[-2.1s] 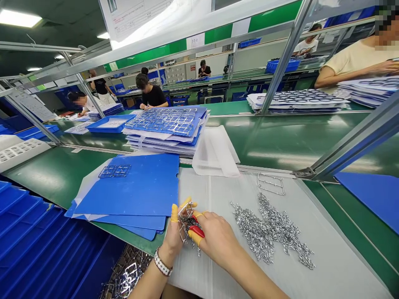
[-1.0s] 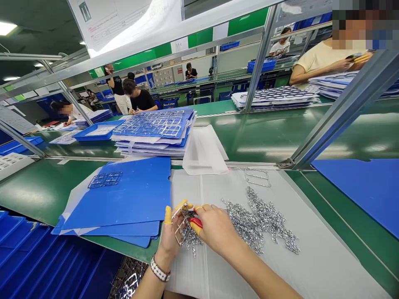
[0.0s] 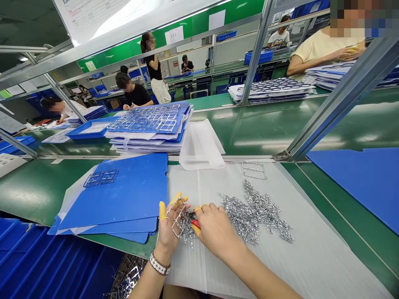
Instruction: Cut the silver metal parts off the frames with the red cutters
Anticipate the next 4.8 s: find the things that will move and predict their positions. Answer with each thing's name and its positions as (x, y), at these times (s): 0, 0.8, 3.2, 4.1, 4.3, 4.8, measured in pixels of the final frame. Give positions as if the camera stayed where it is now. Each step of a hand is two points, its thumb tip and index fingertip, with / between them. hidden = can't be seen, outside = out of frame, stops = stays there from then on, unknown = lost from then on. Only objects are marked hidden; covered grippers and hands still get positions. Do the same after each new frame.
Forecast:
red-handled cutters: (195, 222) (191, 229) (200, 218) (181, 223) stops
silver parts frame: (108, 176) (108, 176) (117, 180) (160, 214) (164, 216) (165, 215)
left hand: (162, 200)/(180, 195) (158, 200)/(176, 193) (125, 190)/(131, 171) (155, 201)/(171, 194) (157, 203)/(175, 197) (158, 203)/(174, 196)
right hand: (197, 221)/(198, 216) (192, 228)/(192, 223) (197, 220)/(193, 209) (183, 223)/(178, 207) (181, 222)/(179, 211) (180, 223)/(179, 212)

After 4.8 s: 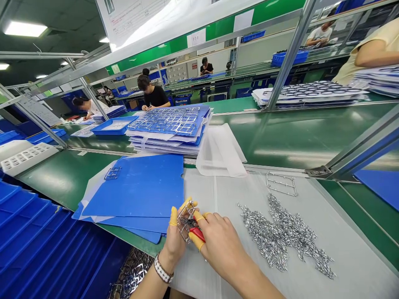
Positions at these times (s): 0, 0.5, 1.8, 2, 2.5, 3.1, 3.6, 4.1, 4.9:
red-handled cutters: (196, 231) (205, 228) (214, 231) (213, 230) (207, 238) (217, 221) (207, 231) (204, 233) (202, 229)
silver parts frame: (186, 220) (191, 222) (193, 222) (193, 222) (191, 217) (195, 214) (194, 210) (191, 221) (191, 220)
left hand: (175, 205)/(191, 201) (177, 205)/(197, 202) (179, 203)/(198, 200) (179, 204)/(198, 201) (177, 200)/(194, 197) (190, 209)/(192, 195) (182, 203)/(187, 193) (174, 199)/(194, 198) (177, 202)/(194, 198)
right hand: (196, 230)/(195, 218) (206, 227)/(205, 217) (214, 230)/(216, 223) (216, 232)/(217, 225) (209, 236)/(207, 225) (209, 223)/(210, 219) (207, 227)/(199, 221) (202, 235)/(197, 218) (201, 230)/(201, 221)

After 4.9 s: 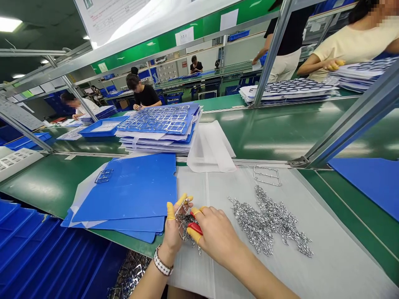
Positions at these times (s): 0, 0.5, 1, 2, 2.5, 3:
red-handled cutters: (195, 225) (201, 221) (201, 218) (204, 225) (200, 232) (199, 232)
right hand: (193, 226)/(194, 217) (201, 220)/(200, 212) (202, 217)/(204, 214) (208, 226)/(209, 221) (201, 231)/(200, 223) (201, 231)/(201, 224)

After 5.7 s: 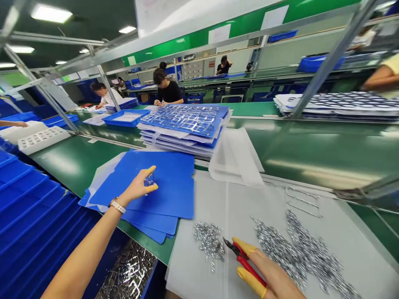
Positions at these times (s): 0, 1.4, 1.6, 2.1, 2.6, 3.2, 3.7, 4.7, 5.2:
red-handled cutters: (244, 260) (213, 243) (212, 242) (213, 243) (224, 237) (223, 238) (234, 245) (230, 250) (220, 250)
silver parts frame: (149, 178) (219, 235) (221, 236) (225, 238) (231, 243) (236, 246) (238, 245) (233, 237) (235, 236)
left hand: (157, 185)/(156, 168) (189, 207)/(205, 201) (190, 207)/(206, 201) (192, 208)/(208, 202) (193, 209)/(213, 207) (196, 212)/(215, 210) (194, 209)/(215, 210) (189, 204)/(210, 203) (190, 205)/(209, 202)
right hand: (242, 266)/(234, 243) (215, 243)/(211, 229) (217, 243)/(211, 227) (218, 243)/(214, 229) (227, 236)/(226, 226) (228, 239)/(227, 229) (235, 243)/(234, 233) (234, 249)/(230, 238) (224, 251)/(222, 241)

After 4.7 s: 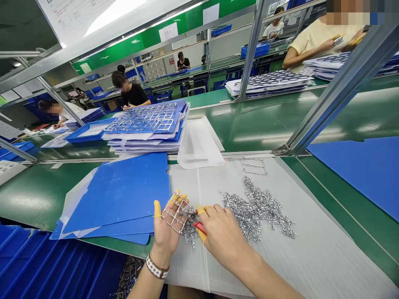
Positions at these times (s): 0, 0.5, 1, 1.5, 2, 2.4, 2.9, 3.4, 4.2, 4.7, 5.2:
red-handled cutters: (199, 225) (192, 229) (198, 206) (183, 214) (188, 219) (201, 209) (190, 215) (188, 213) (187, 221) (187, 222) (199, 219)
silver parts frame: (176, 213) (178, 211) (174, 207) (171, 202) (172, 210) (172, 211) (174, 217) stops
right hand: (201, 223)/(198, 215) (195, 227)/(193, 220) (188, 212)/(191, 208) (184, 216)/(179, 203) (187, 221)/(181, 205) (200, 210)/(197, 199) (191, 214)/(190, 207) (189, 213)/(190, 206) (188, 221)/(188, 216) (187, 222)/(188, 218) (199, 220)/(199, 215)

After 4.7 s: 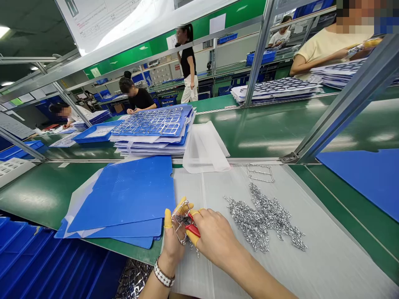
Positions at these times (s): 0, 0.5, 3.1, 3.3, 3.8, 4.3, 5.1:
red-handled cutters: (192, 228) (204, 225) (234, 245) (226, 249) (206, 242) (214, 249) (208, 276)
left hand: (169, 208)/(185, 200) (165, 206)/(184, 200) (66, 287)/(66, 280) (121, 268)/(123, 258) (198, 254)/(197, 255) (196, 256)/(199, 256) (187, 246)/(183, 243)
right hand: (193, 228)/(193, 223) (204, 226)/(205, 221) (223, 250)/(220, 228) (221, 247)/(217, 238) (207, 243)/(202, 232) (219, 255)/(210, 241) (209, 260)/(205, 263)

